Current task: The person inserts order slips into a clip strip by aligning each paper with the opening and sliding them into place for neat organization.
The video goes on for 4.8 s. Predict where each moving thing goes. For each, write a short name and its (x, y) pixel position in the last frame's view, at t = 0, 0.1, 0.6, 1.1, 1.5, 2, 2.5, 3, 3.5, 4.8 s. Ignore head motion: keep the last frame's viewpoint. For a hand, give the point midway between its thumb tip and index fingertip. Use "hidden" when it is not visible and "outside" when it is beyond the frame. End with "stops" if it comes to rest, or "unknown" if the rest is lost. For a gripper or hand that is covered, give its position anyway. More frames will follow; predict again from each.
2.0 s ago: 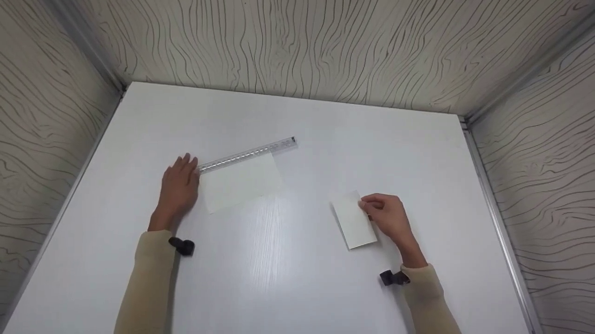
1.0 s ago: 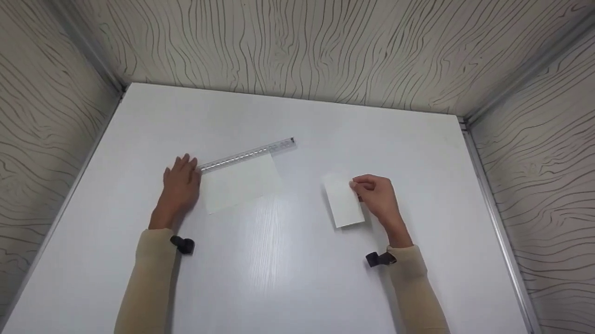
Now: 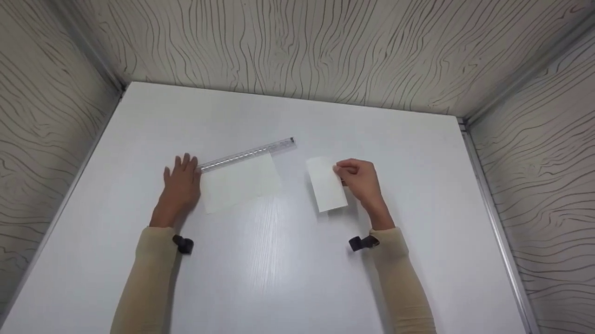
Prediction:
white paper order slip: (326, 185) (325, 182) (321, 172) (320, 169) (317, 164) (315, 163) (312, 163) (310, 161) (310, 161) (304, 158)
right hand: (342, 175) (341, 172) (337, 164) (335, 163) (333, 159) (331, 159) (329, 159) (327, 158) (326, 157) (319, 153)

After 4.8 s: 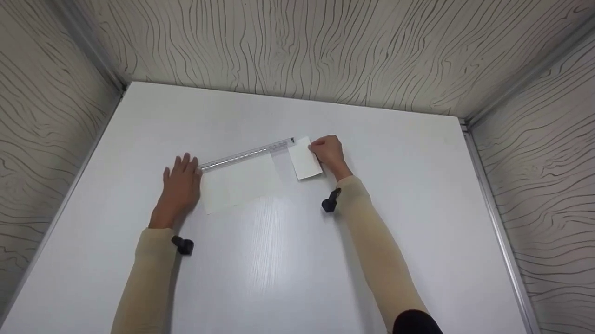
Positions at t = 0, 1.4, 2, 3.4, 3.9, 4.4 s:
white paper order slip: (304, 159) (296, 162) (294, 162) (290, 165) stops
right hand: (319, 154) (309, 156) (306, 156) stops

